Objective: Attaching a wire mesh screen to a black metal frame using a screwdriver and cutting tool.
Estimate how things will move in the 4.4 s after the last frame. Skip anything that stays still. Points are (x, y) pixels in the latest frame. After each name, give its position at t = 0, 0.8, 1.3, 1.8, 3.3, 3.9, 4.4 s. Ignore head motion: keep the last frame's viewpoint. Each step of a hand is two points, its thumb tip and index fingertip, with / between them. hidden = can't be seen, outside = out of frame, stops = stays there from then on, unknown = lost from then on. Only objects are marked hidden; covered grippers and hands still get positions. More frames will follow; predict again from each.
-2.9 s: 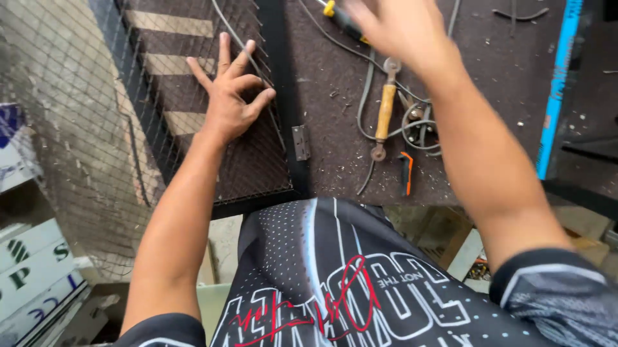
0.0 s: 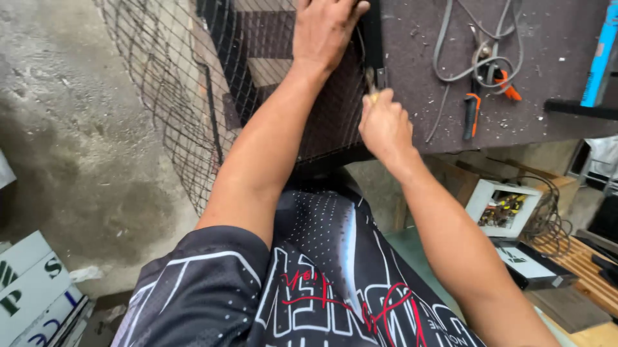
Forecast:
wooden-handled spline roller: (376, 100) (371, 70) (422, 96) stops
black and yellow screwdriver: hidden hidden outside outside (378, 29) (365, 24) hidden
long gray rubber spline cord: hidden hidden outside outside (365, 82) stops
right hand: (364, 88)/(380, 92) (362, 74)/(380, 78) (439, 55)/(465, 18) outside (379, 35)/(367, 16) (374, 24)/(359, 13) (371, 42)/(368, 33)

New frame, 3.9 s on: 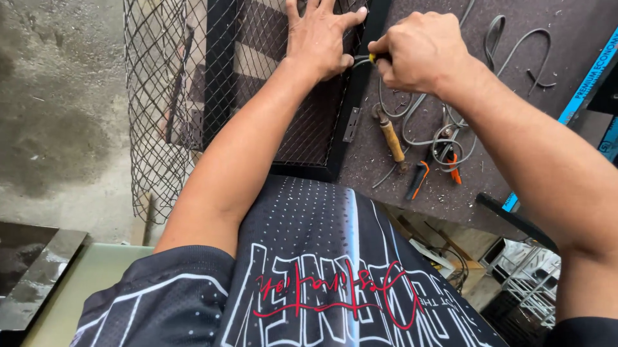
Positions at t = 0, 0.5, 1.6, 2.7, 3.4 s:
black and yellow screwdriver: (383, 59) hidden (385, 50) (378, 40) (383, 44)
left hand: (349, 63)/(362, 12) (350, 62)/(361, 10) (345, 55)/(360, 14) (349, 50)/(358, 15) (349, 49)/(359, 14)
right hand: (388, 63)/(377, 49) (378, 77)/(378, 69) (386, 61)/(380, 44) (385, 48)/(375, 33) (382, 51)/(377, 35)

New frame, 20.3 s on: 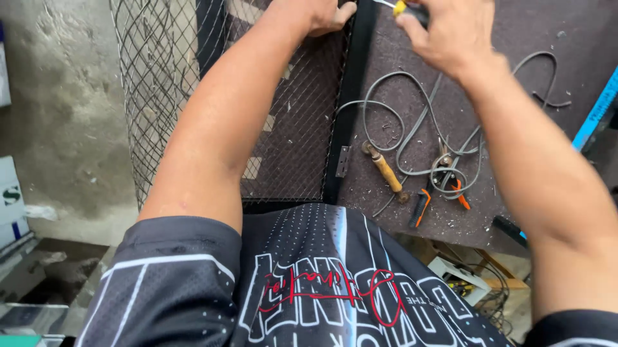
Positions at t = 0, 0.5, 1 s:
black and yellow screwdriver: (410, 13) (416, 54) (423, 50)
right hand: (406, 23)/(412, 11) (416, 64)/(418, 58) unknown

